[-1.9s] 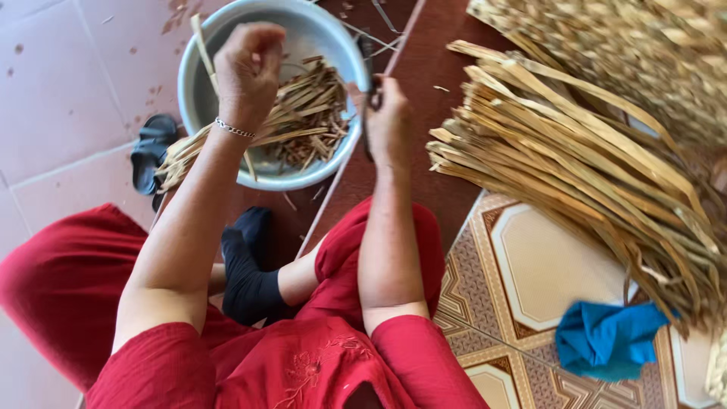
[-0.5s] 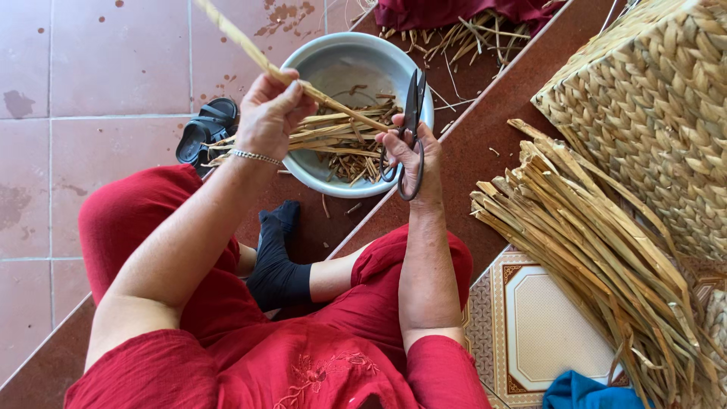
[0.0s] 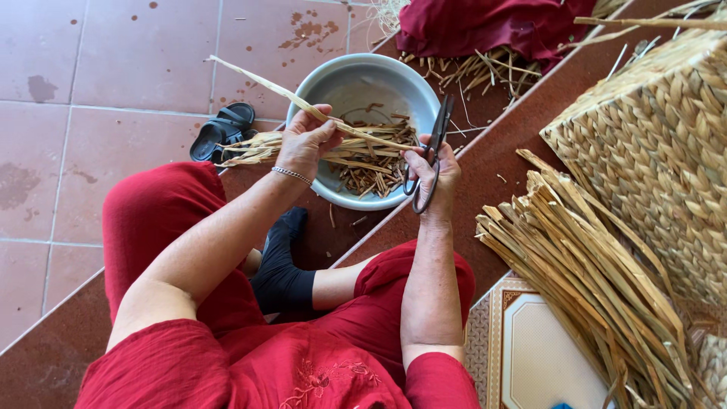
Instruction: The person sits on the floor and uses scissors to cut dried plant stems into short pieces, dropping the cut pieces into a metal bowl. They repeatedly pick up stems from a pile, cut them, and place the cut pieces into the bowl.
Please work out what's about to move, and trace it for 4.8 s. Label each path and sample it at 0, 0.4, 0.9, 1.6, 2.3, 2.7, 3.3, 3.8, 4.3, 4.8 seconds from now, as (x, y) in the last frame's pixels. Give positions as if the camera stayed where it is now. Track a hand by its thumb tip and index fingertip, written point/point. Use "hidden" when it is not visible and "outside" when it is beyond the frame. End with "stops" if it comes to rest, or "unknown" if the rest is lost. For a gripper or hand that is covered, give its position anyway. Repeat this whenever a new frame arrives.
black metal scissors: (432, 153) (442, 154) (432, 162) (396, 156) (399, 156) (440, 165) (430, 165) (441, 173) (464, 175) (473, 169)
dried plant stem: (312, 110) (298, 99) (263, 113) (292, 185) (296, 182) (340, 144) (411, 86) hidden hidden hidden
left hand: (332, 123)/(328, 110) (337, 122)/(323, 98) outside (339, 125)/(340, 122) (309, 85)/(313, 83) (341, 152)/(341, 151) (432, 108)/(430, 73) (555, 244)/(594, 247) (441, 95)/(447, 91) (353, 126)/(350, 124)
right hand: (409, 153)/(421, 138) (422, 153)/(432, 138) (419, 165)/(424, 148) (399, 148)/(381, 146) (375, 164)/(386, 156) (423, 151)/(430, 150) (429, 148)/(417, 149) (435, 149)/(425, 153) (467, 155)/(458, 154) (477, 152)/(464, 149)

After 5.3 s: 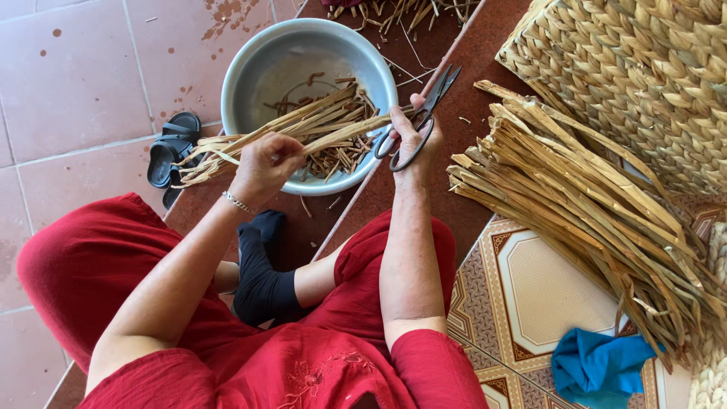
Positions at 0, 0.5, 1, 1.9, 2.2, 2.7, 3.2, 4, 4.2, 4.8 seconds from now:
black metal scissors: (420, 116) (365, 118) (327, 133) (330, 130) (347, 127) (419, 111) (421, 114) (343, 135) (343, 135) (335, 144)
dried plant stem: (304, 149) (251, 195) (253, 191) (261, 189) (253, 197) (293, 158) (306, 180) (269, 182) (270, 182) (308, 80)
left hand: (302, 159)/(298, 149) (332, 121)/(337, 111) (307, 106)/(311, 108) (311, 115)/(315, 121) (316, 119)/(322, 111) (295, 160)/(307, 189) (168, 121)/(196, 120) (273, 140)/(277, 136) (271, 136)/(275, 132) (319, 67)/(325, 43)
right hand: (396, 110)/(412, 98) (346, 119)/(349, 110) (320, 137)/(318, 118) (329, 131)/(317, 131) (328, 124)/(331, 131) (409, 95)/(406, 108) (410, 111)/(410, 119) (332, 135)/(332, 125) (333, 133)/(336, 140) (305, 152)/(311, 132)

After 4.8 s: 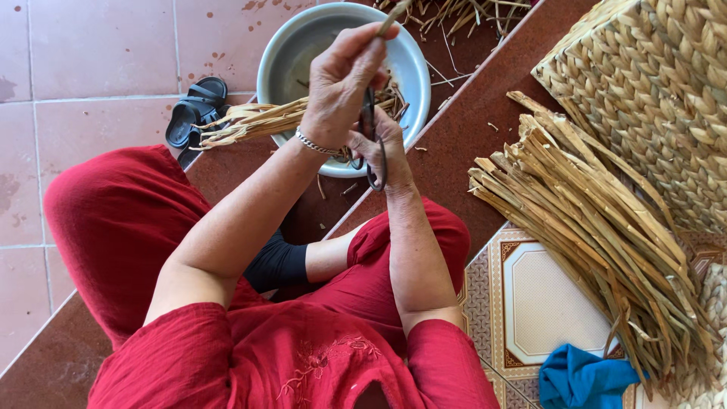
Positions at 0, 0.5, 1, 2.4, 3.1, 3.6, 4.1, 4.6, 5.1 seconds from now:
black metal scissors: (370, 131) (460, 129) (406, 134) (439, 122) (456, 116) (413, 112) (363, 124) (364, 128) (376, 120)
dried plant stem: (361, 62) (413, 124) (260, 85) hidden hidden hidden hidden hidden hidden
dried plant stem: hidden hidden hidden (309, 113) (329, 134) (272, 178) (275, 171) (273, 171) (268, 170)
left hand: (379, 50)/(389, 28) (361, 169)/(367, 158) (252, 59)/(261, 43) (324, 97)/(321, 86) (321, 138)/(322, 135) (372, 114)/(372, 104) (344, 85)/(348, 87) (342, 87)/(349, 93) (351, 97)/(353, 95)
right hand: (340, 133)/(349, 115) (453, 110)/(459, 105) (396, 110)/(394, 112) (424, 107)/(431, 104) (435, 104)/(451, 93) (388, 110)/(397, 99) (350, 122)/(360, 103) (350, 121)/(359, 118) (365, 115)/(360, 124)

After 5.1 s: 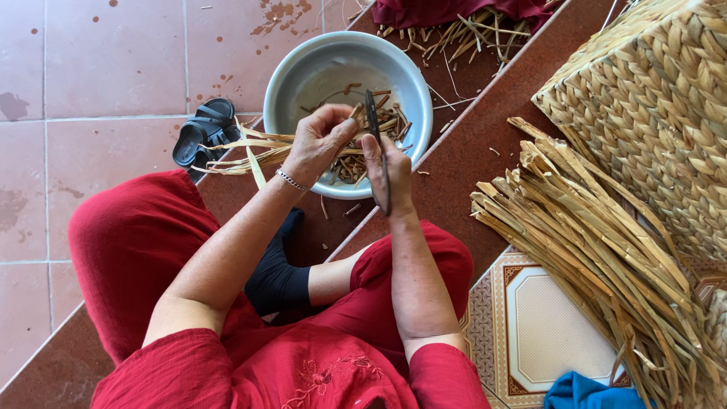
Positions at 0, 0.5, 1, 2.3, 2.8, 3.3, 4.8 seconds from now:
black metal scissors: (377, 145) (446, 144) (488, 151) (384, 150) (405, 140) (387, 162) (423, 155)
dried plant stem: (270, 193) (331, 141) (331, 148) (309, 196) (298, 177) (374, 92) hidden
left hand: (353, 123)/(355, 120) (380, 193)/(377, 189) (215, 103)/(249, 102) (324, 140)/(325, 138) (286, 111)/(299, 116) (346, 102)/(348, 70) (578, 250)/(635, 243)
right hand: (366, 141)/(362, 148) (439, 128)/(432, 132) (485, 135)/(476, 147) (381, 144)/(371, 150) (382, 135)/(387, 135) (360, 151)/(363, 149) (446, 144)/(429, 143)

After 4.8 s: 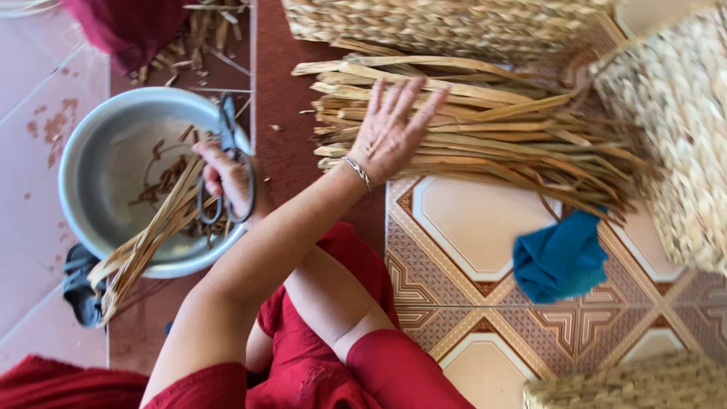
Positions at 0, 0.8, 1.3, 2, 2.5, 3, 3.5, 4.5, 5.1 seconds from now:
black metal scissors: (228, 157) (262, 129) (237, 124) (199, 153) (179, 172) (174, 186) (172, 186) (247, 130) (229, 141)
dried plant stem: hidden (163, 211) (176, 213) (148, 330) (125, 347) (112, 351) (138, 191) (108, 207) (124, 260)
left hand: (420, 126)/(447, 85) (171, 193)/(168, 193) (185, 217)/(179, 210) (177, 177)/(174, 168) (143, 164)/(148, 162) (136, 167)/(147, 167) (141, 173)/(149, 174) (102, 201)/(140, 192) (56, 201)/(69, 195)
right hand: (234, 132)/(226, 142) (251, 108)/(242, 114) (206, 133)/(218, 114) (185, 176)/(176, 152) (158, 186)/(162, 159) (154, 195)/(167, 175) (156, 189)/(161, 177) (230, 115)/(233, 127) (205, 146)/(227, 132)

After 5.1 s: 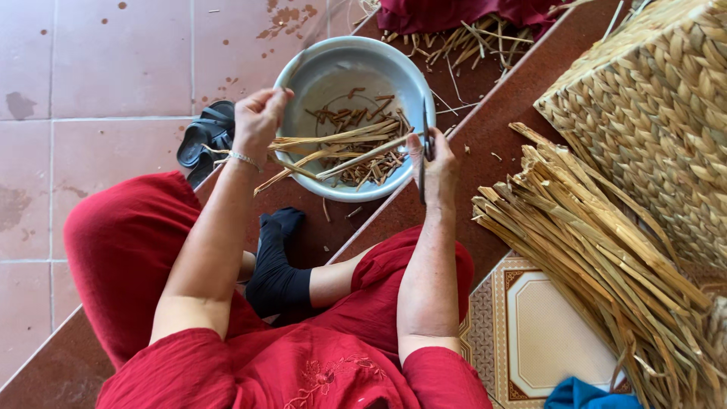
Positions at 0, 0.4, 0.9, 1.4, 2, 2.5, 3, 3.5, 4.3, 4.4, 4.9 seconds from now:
black metal scissors: (425, 148) (412, 148) (413, 151) (424, 150) (460, 161) (429, 164) (439, 173) (442, 166) (430, 147) (426, 149) (421, 145)
dried plant stem: (284, 165) (298, 178) (297, 179) (265, 157) (319, 131) (366, 62) hidden hidden hidden hidden hidden
dried plant stem: hidden hidden hidden hidden hidden hidden hidden hidden (326, 137) (327, 143) (328, 157)
left hand: (285, 90)/(292, 93) (321, 136)/(322, 131) (321, 136)/(321, 131) (245, 91)/(242, 85) (280, 143)/(309, 148) (379, 62)/(372, 36) (582, 258)/(634, 252) (388, 102)/(393, 94) (330, 136)/(329, 135) (327, 143)/(329, 143) (330, 158)/(330, 155)
right hand: (415, 140)/(422, 139) (413, 143)/(404, 129) (404, 138)/(399, 149) (407, 152)/(409, 146) (452, 147)/(455, 141) (444, 140)/(419, 141) (462, 149)/(440, 140) (442, 143)/(445, 145) (435, 134)/(421, 135) (430, 134)/(417, 134) (422, 138)/(410, 129)

